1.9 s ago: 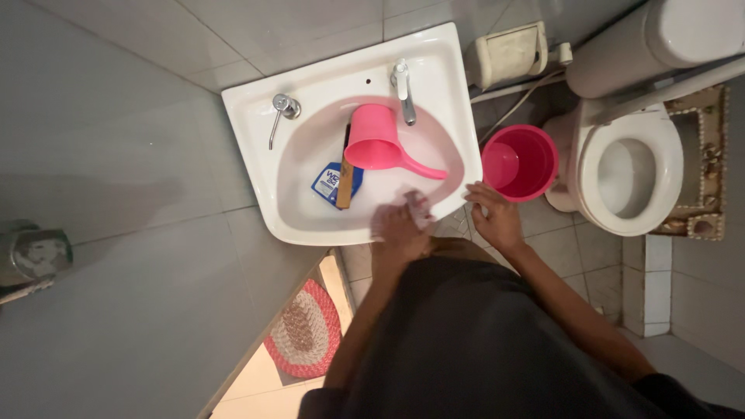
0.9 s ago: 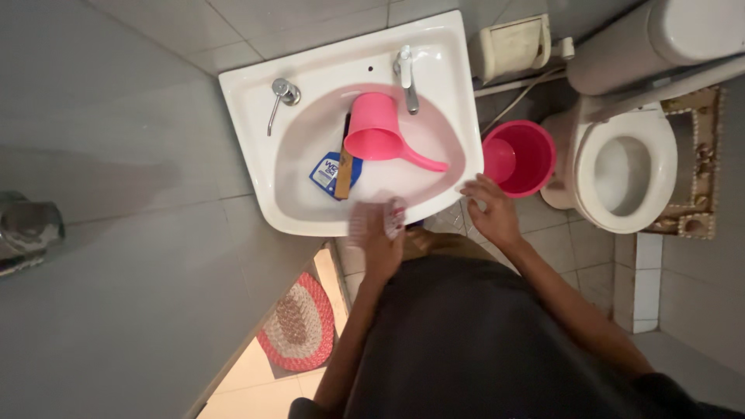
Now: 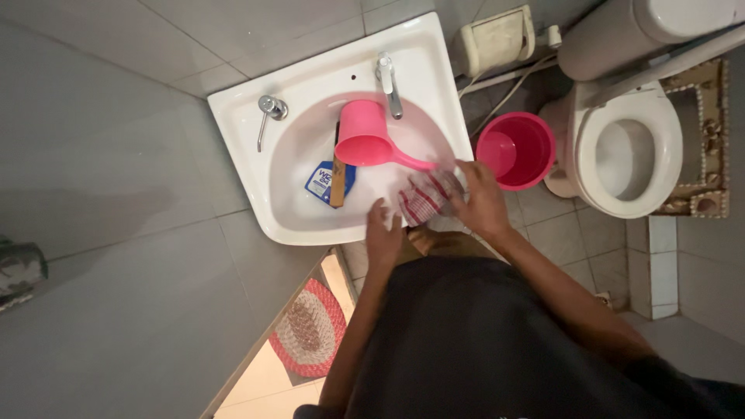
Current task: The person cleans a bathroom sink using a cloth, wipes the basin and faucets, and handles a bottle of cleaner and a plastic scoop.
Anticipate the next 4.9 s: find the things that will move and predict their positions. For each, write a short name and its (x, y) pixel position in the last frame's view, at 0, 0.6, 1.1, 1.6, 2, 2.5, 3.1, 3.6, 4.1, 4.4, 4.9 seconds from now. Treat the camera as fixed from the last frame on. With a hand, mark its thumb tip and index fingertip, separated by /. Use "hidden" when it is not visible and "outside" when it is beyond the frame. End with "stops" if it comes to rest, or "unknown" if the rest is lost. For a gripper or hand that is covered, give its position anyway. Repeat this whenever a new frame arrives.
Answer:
red and white checked cloth: (428, 196) (452, 174) (436, 102) (435, 74) (450, 131) (453, 134) (439, 183) (406, 214) (366, 221) (419, 187) (339, 228)
left hand: (399, 215)/(383, 200) (361, 240)/(326, 220) (370, 241)/(327, 222) (373, 241)/(331, 221) (371, 240)/(328, 220) (373, 241)/(331, 223) (372, 241)/(329, 223) (348, 249)/(319, 226) (334, 257)/(302, 226) stops
right hand: (453, 192)/(459, 162) (430, 207)/(421, 179) (425, 132)/(420, 102) (424, 108)/(418, 75) (441, 163)/(432, 128) (438, 173)/(444, 163) (423, 220)/(405, 196) (404, 239)/(375, 228) (371, 242)/(366, 234) (414, 211)/(398, 192) (325, 251)/(312, 225)

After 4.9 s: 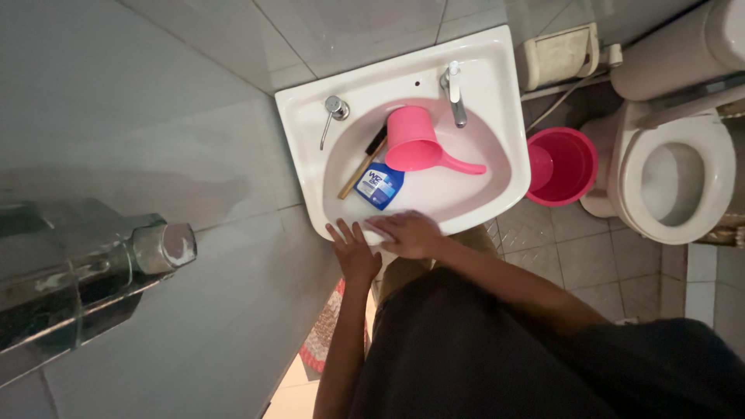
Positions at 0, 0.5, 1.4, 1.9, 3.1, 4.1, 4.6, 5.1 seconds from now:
red and white checked cloth: (396, 226) (471, 206) (515, 160) (500, 70) (459, 215) (403, 219) (390, 237) (426, 226)
left hand: (379, 252)/(353, 222) (378, 253)/(354, 222) (376, 246)/(357, 221) (374, 251)/(355, 223) (373, 253)/(356, 224) (388, 234)/(362, 220) (372, 224)/(389, 218) (412, 223)/(420, 210)
right hand: (381, 248)/(369, 221) (442, 212)/(436, 205) (497, 191)/(506, 159) (473, 93)/(482, 61) (427, 228)/(419, 211) (410, 208)/(407, 219) (392, 216)/(380, 215) (445, 200)/(422, 210)

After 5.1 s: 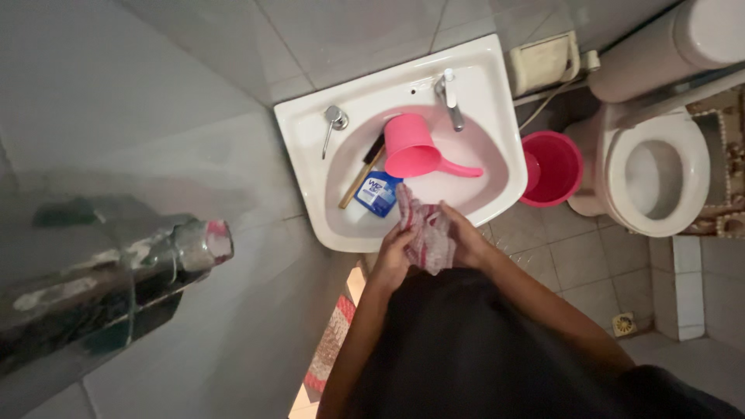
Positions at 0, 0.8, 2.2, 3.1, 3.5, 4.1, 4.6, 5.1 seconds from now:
red and white checked cloth: (426, 232) (496, 114) (497, 96) (497, 97) (494, 68) (497, 91) (491, 119) (493, 92)
left hand: (413, 230)/(420, 216) (428, 218)/(408, 202) (427, 209)/(413, 208) (428, 213)/(417, 212) (428, 214)/(418, 213) (429, 217)/(418, 218) (425, 217)/(414, 217) (433, 218)/(422, 220)
right hand: (443, 205)/(421, 217) (502, 143)/(509, 114) (496, 129)/(502, 91) (494, 137)/(497, 91) (491, 104)/(492, 67) (493, 129)/(494, 89) (486, 161)/(471, 134) (476, 138)/(465, 104)

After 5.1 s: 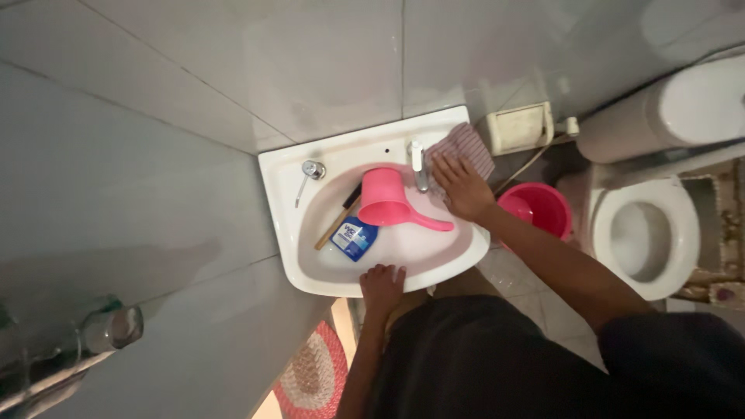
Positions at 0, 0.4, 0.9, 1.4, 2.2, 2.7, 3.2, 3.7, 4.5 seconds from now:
red and white checked cloth: (461, 154) (468, 222) (470, 240) (427, 270) (398, 256) (329, 294) (311, 287) (286, 223) (283, 182)
left hand: (403, 270)/(393, 269) (401, 273)/(392, 275) (395, 271)/(393, 273) (394, 274)/(392, 274) (355, 260)/(363, 254) (324, 305)/(325, 294) (333, 299)/(309, 281) (303, 239)/(279, 216) (306, 200)/(294, 170)
right hand: (445, 196)/(434, 163) (451, 256)/(441, 234) (441, 292)/(437, 252) (406, 294)/(402, 267) (414, 245)/(398, 246) (375, 330)/(364, 288) (437, 282)/(437, 263) (434, 280)/(435, 263) (434, 273)/(432, 260)

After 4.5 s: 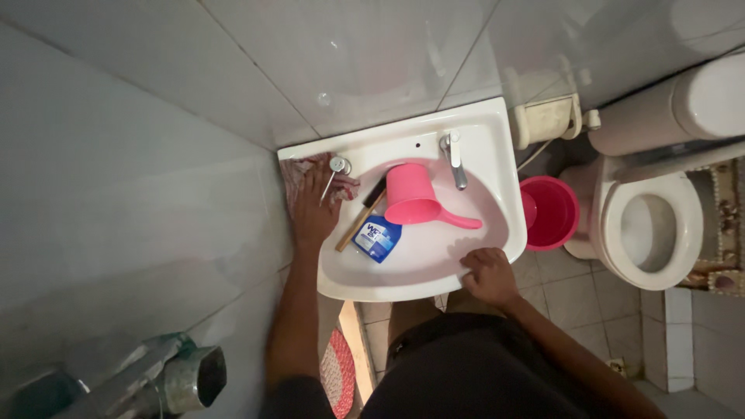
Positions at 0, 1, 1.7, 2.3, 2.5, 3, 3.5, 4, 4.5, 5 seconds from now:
red and white checked cloth: (317, 179) (313, 194) (407, 282) (423, 277) (416, 278) (426, 275) (377, 279) (426, 277) (405, 274) (393, 268)
left hand: (339, 199)/(329, 166) (328, 216)/(305, 191) (429, 292)/(417, 273) (444, 277)/(430, 260) (435, 281)/(432, 265) (452, 281)/(445, 265) (408, 282)/(400, 268) (444, 285)/(443, 260) (432, 277)/(422, 276) (414, 265)/(418, 262)

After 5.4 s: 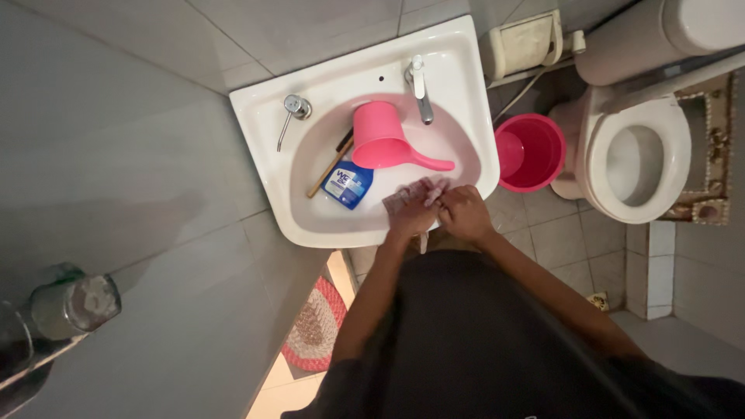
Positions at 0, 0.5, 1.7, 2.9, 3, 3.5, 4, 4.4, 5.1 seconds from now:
red and white checked cloth: (414, 198) (411, 190) (429, 164) (380, 236) (404, 221) (403, 219) (455, 194) (457, 196) (444, 130)
pink plastic scoop: (381, 136) (381, 136) (381, 136) (381, 136) (381, 136) (381, 136) (381, 136) (381, 134) (353, 207)
left hand: (437, 209)/(442, 189) (429, 214)/(429, 202) (379, 250)/(347, 226) (373, 243)/(345, 220) (376, 250)/(346, 223) (381, 245)/(351, 217) (376, 162)/(377, 167) (375, 144)/(377, 143) (320, 221)/(329, 210)
right hand: (445, 210)/(443, 205) (437, 181)/(434, 179) (414, 200)/(422, 169) (368, 250)/(357, 227) (397, 254)/(394, 249) (393, 247)/(385, 216) (457, 226)/(440, 194) (458, 227)/(443, 193) (436, 155)/(435, 134)

